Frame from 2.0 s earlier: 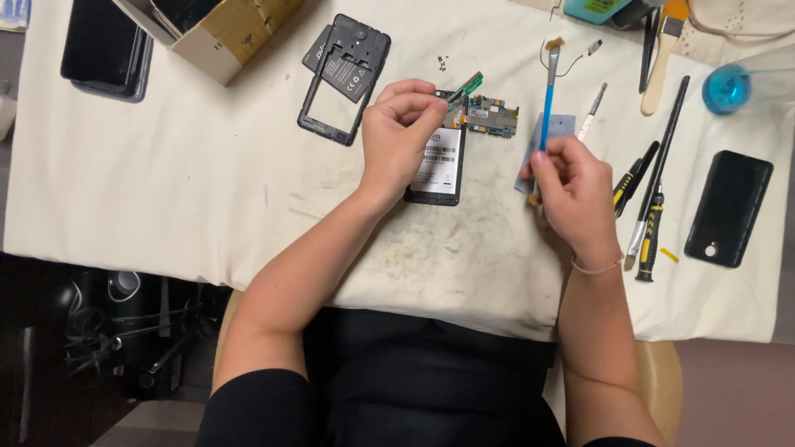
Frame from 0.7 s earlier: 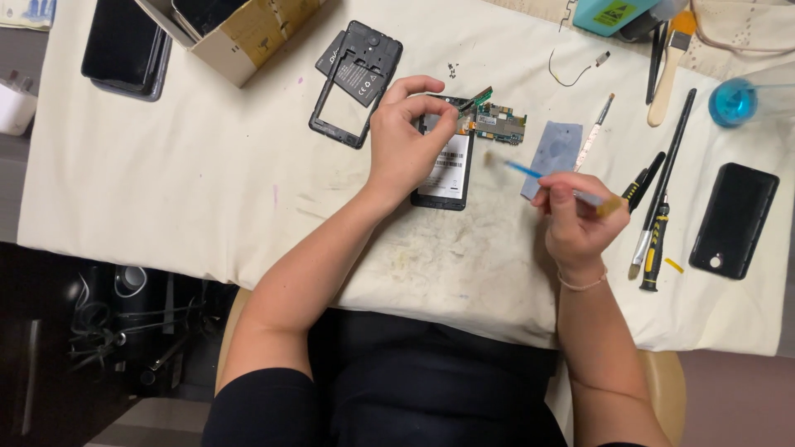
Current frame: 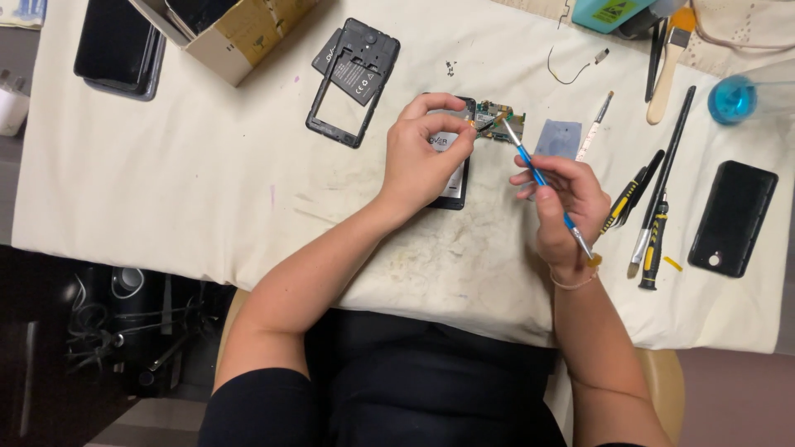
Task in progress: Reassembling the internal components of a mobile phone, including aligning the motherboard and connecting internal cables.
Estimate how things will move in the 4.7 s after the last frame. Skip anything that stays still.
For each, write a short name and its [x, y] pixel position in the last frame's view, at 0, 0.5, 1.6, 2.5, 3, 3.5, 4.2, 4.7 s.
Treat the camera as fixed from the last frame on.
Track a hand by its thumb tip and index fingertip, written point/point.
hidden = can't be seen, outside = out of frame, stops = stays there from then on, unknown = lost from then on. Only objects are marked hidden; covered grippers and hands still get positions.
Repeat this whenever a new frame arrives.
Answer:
blue double-ended brush: [547, 189] [533, 192] [533, 188] [542, 182] [522, 187] [548, 181] [553, 188] [556, 192]
small green circuit board strip: [488, 122] [495, 120] [491, 110] [488, 117] [486, 115] [478, 103] [450, 168] [432, 210]
left hand: [469, 133]/[472, 135] [470, 131]/[473, 132] [469, 129]/[474, 125] [462, 131]/[466, 133] [459, 128]/[465, 128] [453, 117]/[458, 121] [418, 182]/[411, 187] [412, 203]/[418, 196]
right hand: [543, 185]/[535, 161] [529, 188]/[519, 171] [529, 188]/[518, 169] [541, 179]/[534, 161] [520, 185]/[512, 169] [545, 191]/[544, 169] [507, 163]/[502, 144] [457, 197]/[460, 192]

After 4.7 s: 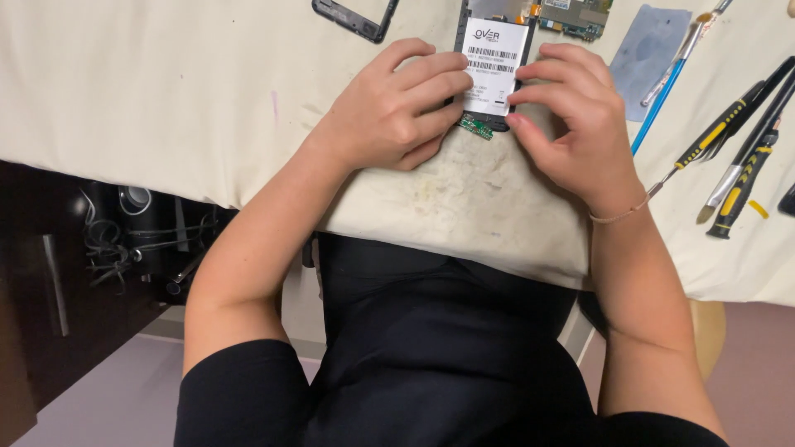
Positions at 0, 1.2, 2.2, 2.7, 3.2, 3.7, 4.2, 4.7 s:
small green circuit board strip: [475, 125] [473, 117] [475, 117] [475, 118] [474, 117] [478, 117] [478, 105] [478, 105]
left hand: [449, 114]/[458, 105] [447, 126]/[449, 119] [434, 107]/[450, 102] [449, 112]/[453, 112] [453, 110]/[455, 112] [459, 110]/[437, 114] [463, 119]/[431, 117] [464, 108]/[455, 98]
right hand: [507, 108]/[512, 101] [485, 116]/[494, 114] [501, 111]/[504, 122] [498, 109]/[499, 113] [497, 108]/[499, 112] [487, 128]/[502, 111] [485, 92]/[474, 96] [504, 103]/[503, 94]

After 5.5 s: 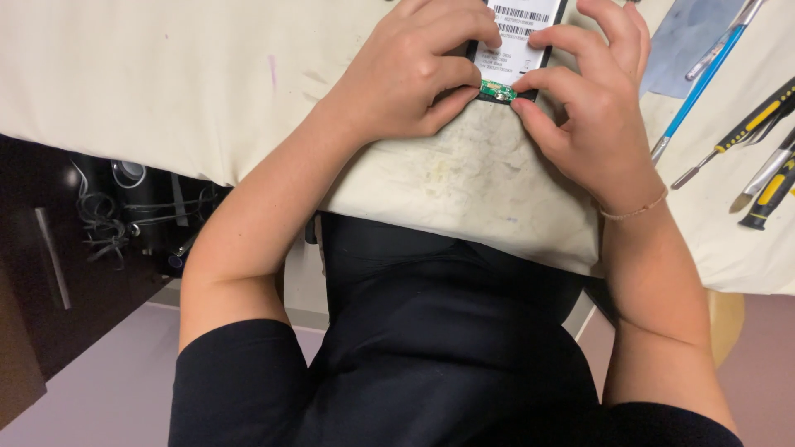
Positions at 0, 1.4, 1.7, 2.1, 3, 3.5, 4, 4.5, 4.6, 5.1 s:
left hand: [476, 77]/[462, 87] [474, 98]/[473, 80] [462, 106]/[471, 97] [434, 99]/[452, 92] [448, 92]/[473, 90] [456, 96]/[475, 86] [466, 55]/[464, 55] [473, 93]/[473, 2] [477, 89]/outside [482, 83]/outside
right hand: [515, 92]/[523, 90] [511, 100]/[510, 115] [515, 102]/[508, 111] [525, 101]/[515, 108] [501, 91]/[506, 113] [520, 82]/[524, 87] [511, 84]/[519, 93] stops

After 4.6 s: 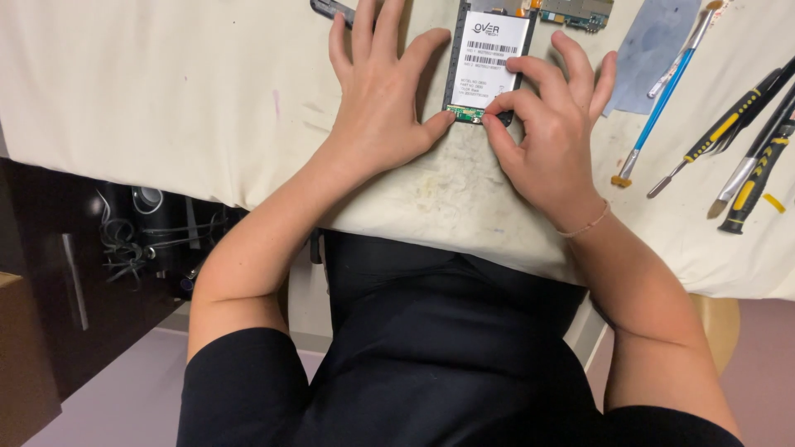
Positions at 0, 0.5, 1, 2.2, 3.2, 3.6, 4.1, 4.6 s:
small green circuit board strip: [466, 114] [471, 114] [471, 118] [505, 124] stops
black phone body with white barcode label: [489, 48] [489, 48] [489, 48] [489, 48] [500, 93] stops
phone motherboard with metal shields: [576, 11] [576, 11] [576, 11] [576, 11] [543, 8] stops
small clear-handled brush: [679, 52] [679, 52] [679, 52] [679, 52] [615, 37] [591, 31] [611, 28] [601, 27]
left hand: [457, 112]/[443, 38] [462, 107]/outside [460, 112]/outside [418, 63]/[427, 16] [478, 46]/[471, 27] [469, 119]/[514, 49] [475, 120]/[522, 41] [474, 122]/[522, 36]
right hand: [487, 107]/[496, 117] [488, 105]/[495, 117] [481, 112]/[481, 129] [691, 58]/[746, 39] outside [575, 21]/[580, 11] [596, 15]/[589, 6] [587, 20]/[578, 11]

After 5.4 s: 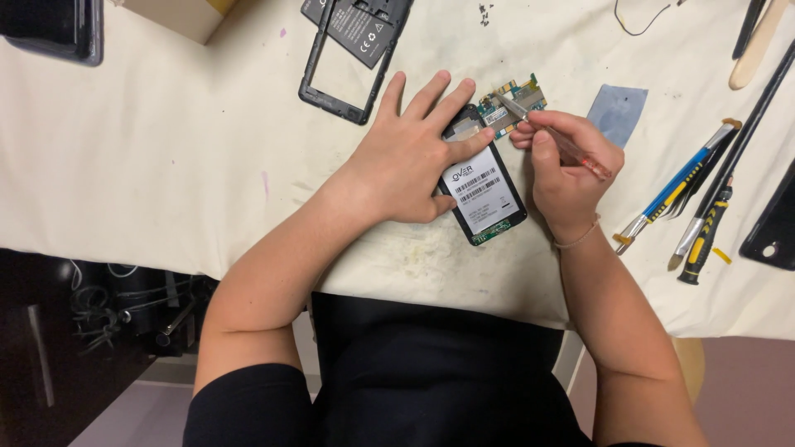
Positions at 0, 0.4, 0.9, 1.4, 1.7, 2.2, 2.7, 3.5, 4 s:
small clear-handled brush: [556, 135] [550, 141] [543, 153] [543, 154] [552, 149] [548, 144] [555, 135] [548, 152] [548, 155]
right hand: [543, 127]/[534, 117] [538, 132]/[530, 124] [531, 142]/[517, 136] [536, 145]/[521, 137] [546, 143]/[532, 132] [540, 138]/[527, 128] [546, 127]/[533, 116] [537, 143]/[525, 135] [536, 146]/[524, 138]

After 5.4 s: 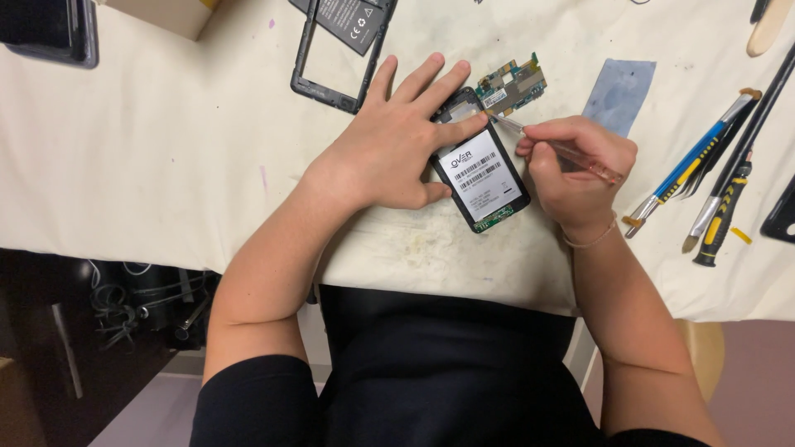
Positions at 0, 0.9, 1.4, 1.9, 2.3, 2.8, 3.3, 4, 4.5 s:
small clear-handled brush: [555, 148] [573, 141] [588, 133] [602, 123] [613, 117] [603, 122] [582, 132] [549, 149] [573, 132]
right hand: [543, 137]/[530, 131] [561, 132]/[545, 125] [574, 121]/[558, 113] [594, 116]/[576, 107] [604, 111]/[586, 100] [590, 114]/[576, 105] [569, 120]/[554, 115] [539, 137]/[524, 134] [564, 121]/[550, 116]

